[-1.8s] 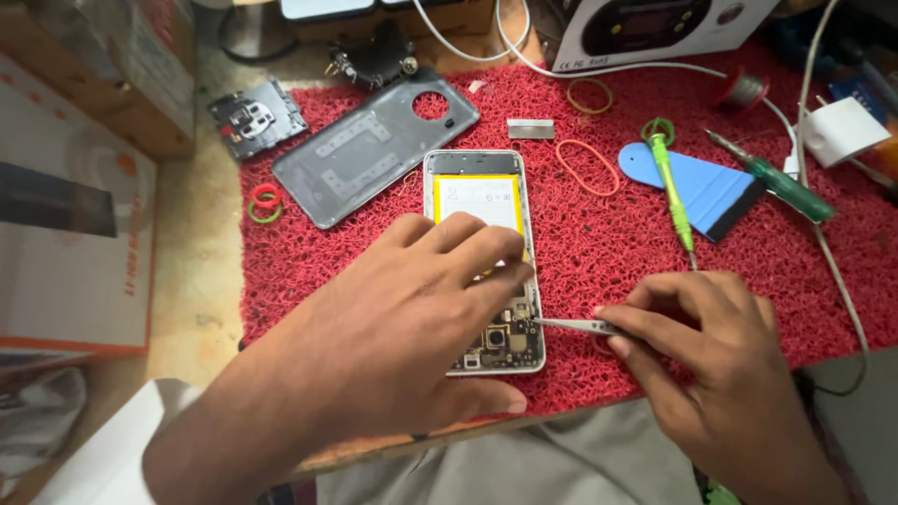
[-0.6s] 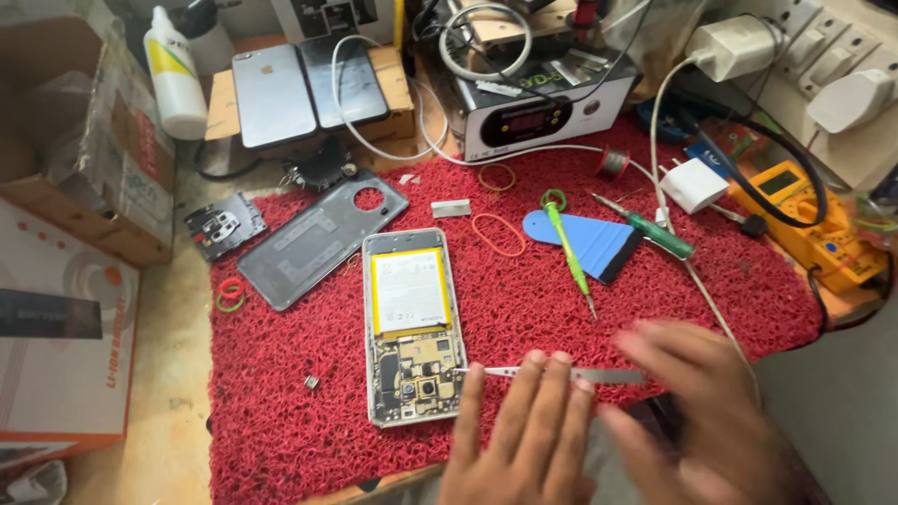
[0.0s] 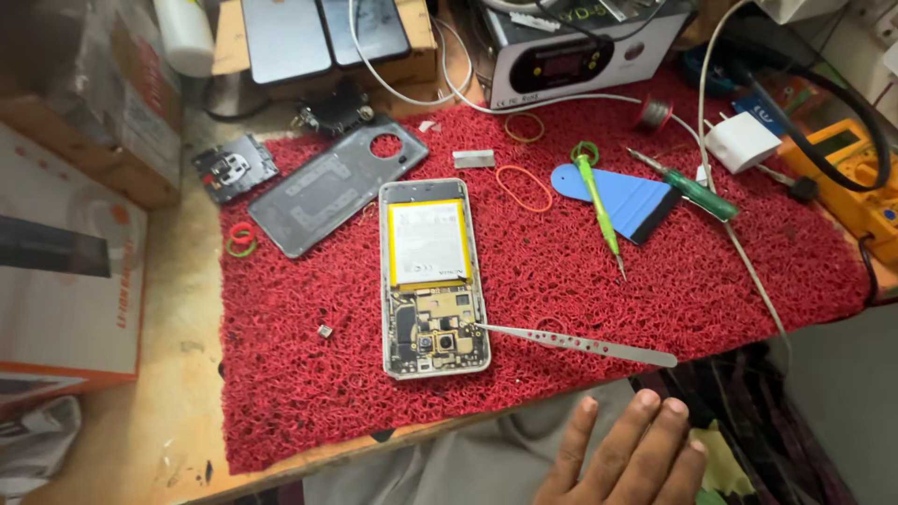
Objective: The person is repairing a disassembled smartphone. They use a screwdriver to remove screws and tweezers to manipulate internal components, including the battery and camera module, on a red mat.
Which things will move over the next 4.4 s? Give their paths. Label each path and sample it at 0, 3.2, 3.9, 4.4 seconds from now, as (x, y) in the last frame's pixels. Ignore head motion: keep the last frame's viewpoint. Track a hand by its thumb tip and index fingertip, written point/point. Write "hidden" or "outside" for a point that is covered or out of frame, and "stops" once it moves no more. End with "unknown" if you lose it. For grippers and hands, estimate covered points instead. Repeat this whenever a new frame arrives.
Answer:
dark green-handled screwdriver: (683, 185) hidden (573, 232) (530, 217)
left hand: (684, 459)/(685, 435) (420, 382)/(345, 296) (447, 356)/(380, 288) (447, 359)/(379, 289)

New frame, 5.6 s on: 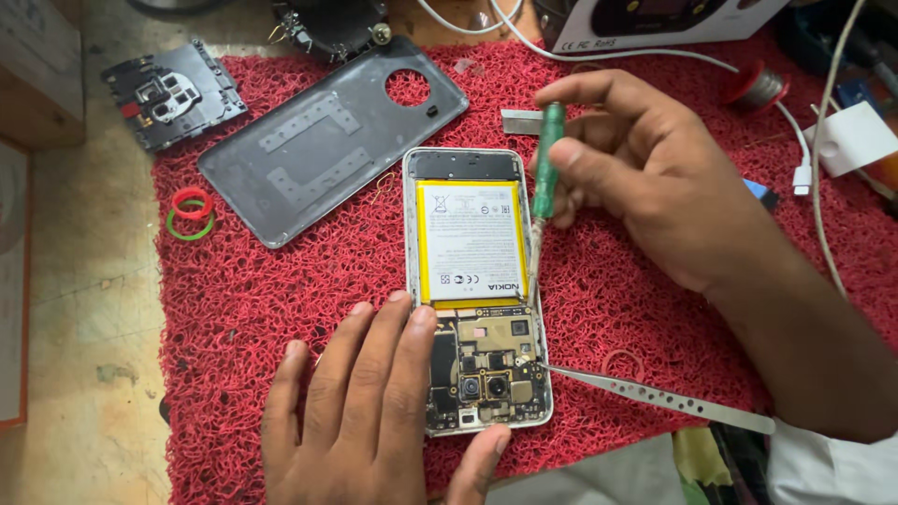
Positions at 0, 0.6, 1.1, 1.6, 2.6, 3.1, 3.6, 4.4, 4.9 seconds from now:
metal tweezers: (659, 397) (659, 397) (659, 397) (659, 397) (659, 397) (647, 414) (678, 412) (701, 399) (691, 400)
dark green-handled screwdriver: (543, 199) (540, 197) (530, 206) (534, 209) (549, 214) (550, 218) (524, 194) hidden hidden
left hand: (499, 419)/(409, 318) (500, 419)/(410, 316) (501, 423)/(413, 317) (502, 424)/(412, 312) (590, 186)/(570, 81) (571, 192)/(580, 119) (546, 184)/(543, 117) (515, 176)/(501, 107) (517, 175)/(500, 101)
right hand: (555, 156)/(535, 102) (549, 185)/(530, 92) (536, 194)/(519, 101) (535, 197)/(524, 96) (615, 216)/(628, 114) (612, 440)/(611, 399) (666, 427)/(643, 378) (712, 449)/(647, 402) (685, 430)/(635, 403)

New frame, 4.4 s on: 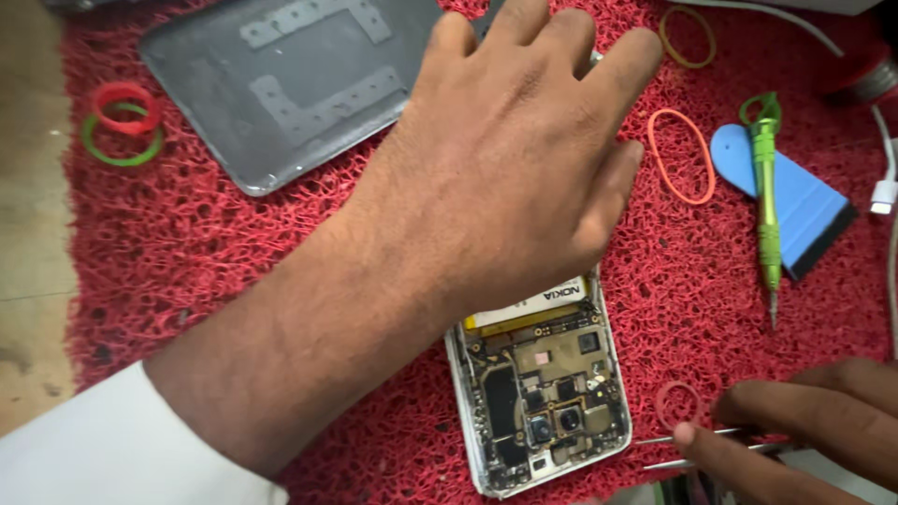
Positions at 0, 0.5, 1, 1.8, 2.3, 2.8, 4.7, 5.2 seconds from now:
metal tweezers: (737, 439) (732, 443) (719, 459) (710, 472) (711, 473) (669, 457) (674, 454) (680, 459)
left hand: (616, 153)/(626, 49) (623, 153)/(636, 38) (628, 147)/(636, 29) (623, 151)/(625, 38) (616, 147)/(627, 30) (617, 154)/(620, 36) (623, 152)/(623, 68) (627, 154)/(615, 80)
right hand: (740, 495)/(683, 439) (719, 474)/(674, 441) (719, 486)/(682, 442) (690, 499)/(669, 447) (700, 500)/(673, 459) (697, 466)/(694, 442) (648, 443)/(663, 423) (648, 446)/(666, 421)

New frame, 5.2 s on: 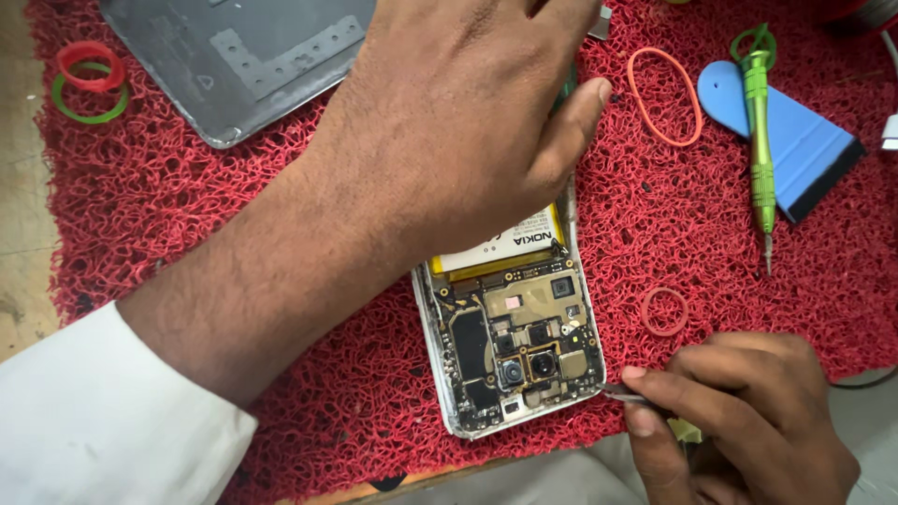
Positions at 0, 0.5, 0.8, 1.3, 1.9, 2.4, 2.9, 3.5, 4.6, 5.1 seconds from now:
dark green-handled screwdriver: (570, 194) (566, 202) (559, 198) (563, 204) (563, 211) (565, 214) (568, 209) (571, 207) (626, 127) (636, 118)
left hand: (597, 90)/(580, 6) (588, 99)/(566, 9) (580, 103)/(562, 8) (581, 104)/(557, 20) (578, 101)/(556, 32) (580, 100)/(559, 38) (580, 100)/(549, 51) (589, 98)/(555, 51) (639, 110)/(655, 38) (640, 99)/(657, 29)
right hand: (628, 398)/(645, 372) (641, 413)/(648, 376) (630, 409)/(635, 372) (624, 402)/(638, 371) (619, 403)/(635, 380) (620, 400)/(636, 375) (621, 401)/(634, 376) (609, 404)/(630, 382) unknown

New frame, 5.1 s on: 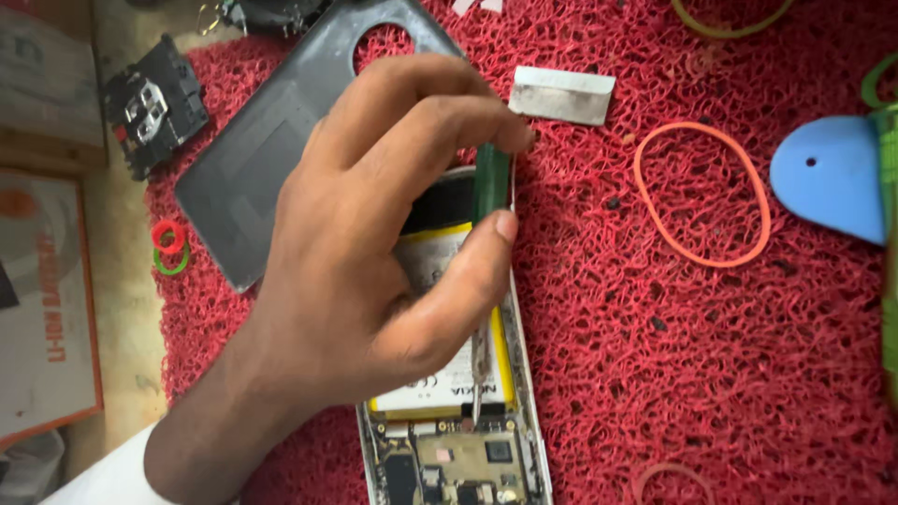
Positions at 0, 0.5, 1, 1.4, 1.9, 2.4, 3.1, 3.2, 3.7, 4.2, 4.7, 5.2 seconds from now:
dark green-handled screwdriver: (485, 267) (424, 279) (409, 269) (410, 258) (408, 257) (399, 266) (414, 377) (412, 378) (414, 371) (396, 381) stops
left hand: (499, 237)/(498, 152) (439, 240)/(437, 154) (420, 237)/(396, 144) (416, 227)/(386, 158) (406, 220)/(396, 154) (406, 233)/(370, 156) (403, 228)/(372, 146) (404, 226)/(372, 137) (408, 224)/(372, 137) (387, 222)/(339, 133) (406, 218)/(354, 147) (402, 226)/(353, 146)

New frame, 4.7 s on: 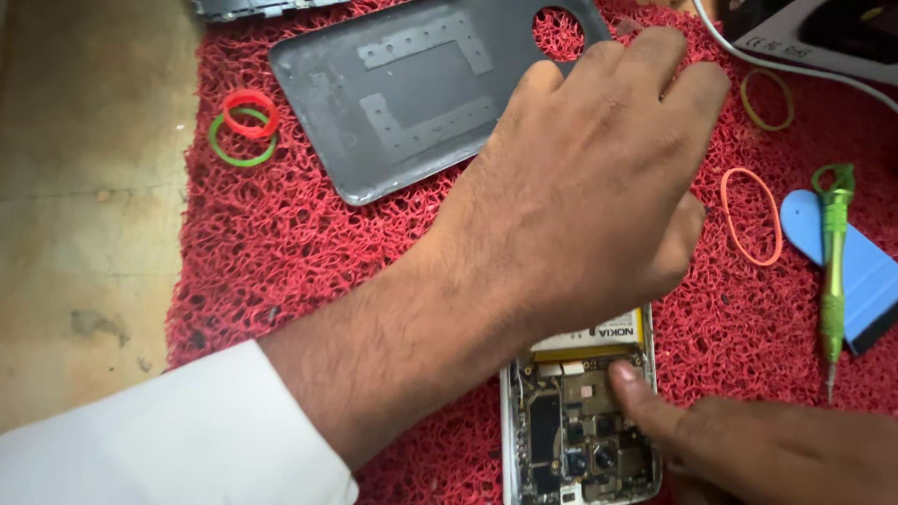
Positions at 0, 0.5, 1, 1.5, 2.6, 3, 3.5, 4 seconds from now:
metal tweezers: hidden hidden hidden (705, 494) (657, 490) (699, 488) (704, 479) outside
dark green-handled screwdriver: (592, 331) (597, 332) (601, 334) (604, 328) (605, 322) (609, 318) (614, 314) hidden
left hand: (663, 193)/(670, 123) (661, 198)/(673, 123) (666, 203)/(679, 133) (671, 203)/(683, 135) (673, 212)/(683, 134) (676, 204)/(691, 135) (677, 200)/(685, 130) (678, 194)/(692, 140)
right hand: (694, 485)/(625, 418) (690, 459)/(645, 386) (656, 493)/(621, 409) (641, 472)/(639, 389) (620, 467)/(583, 383) (621, 456)/(575, 377) (648, 461)/(602, 368) (642, 486)/(622, 372)

